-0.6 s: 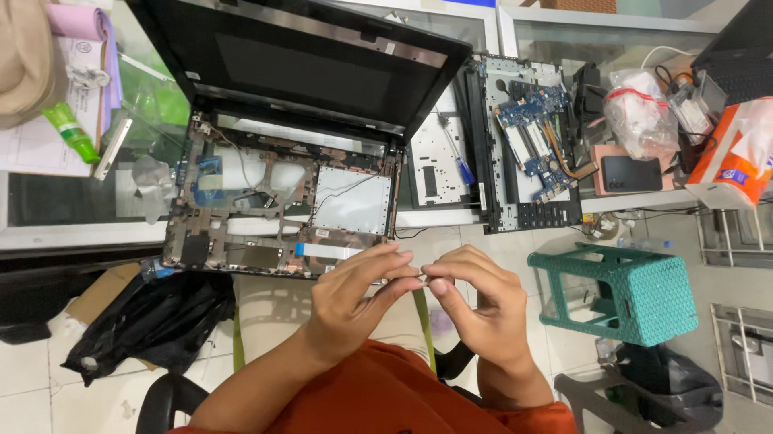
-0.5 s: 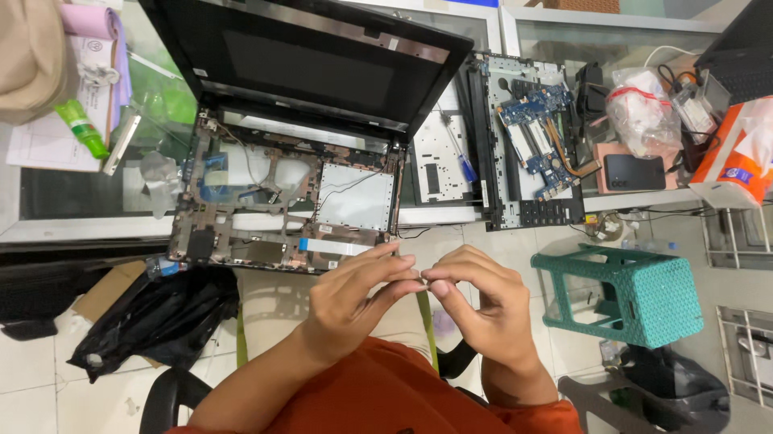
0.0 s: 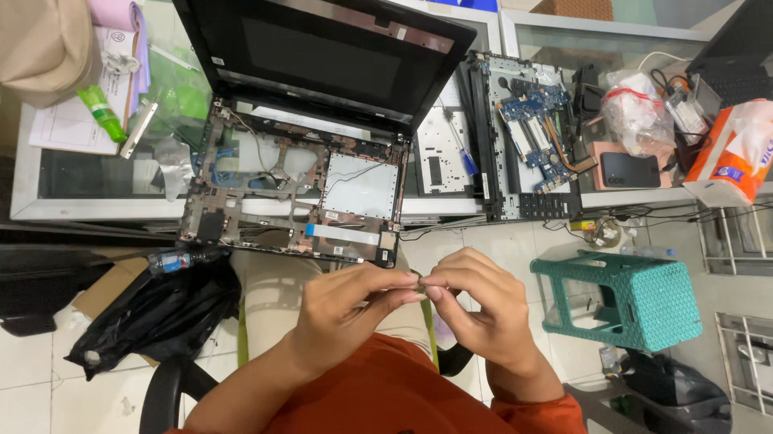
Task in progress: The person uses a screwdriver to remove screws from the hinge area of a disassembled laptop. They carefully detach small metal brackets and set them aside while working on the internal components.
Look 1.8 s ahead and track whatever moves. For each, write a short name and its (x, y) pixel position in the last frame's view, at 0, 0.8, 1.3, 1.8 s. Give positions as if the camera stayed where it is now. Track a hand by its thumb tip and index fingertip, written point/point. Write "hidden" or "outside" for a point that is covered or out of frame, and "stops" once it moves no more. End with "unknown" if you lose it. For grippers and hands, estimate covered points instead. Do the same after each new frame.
small metal bracket: (420, 285) (386, 280) (380, 297) (391, 303)
left hand: (418, 298)/(411, 280) (384, 285)/(384, 274) (377, 305)/(373, 272) (383, 307)/(376, 296)
right hand: (427, 287)/(426, 283) (403, 267)/(395, 274) (432, 278)/(424, 300) (390, 315)/(396, 302)

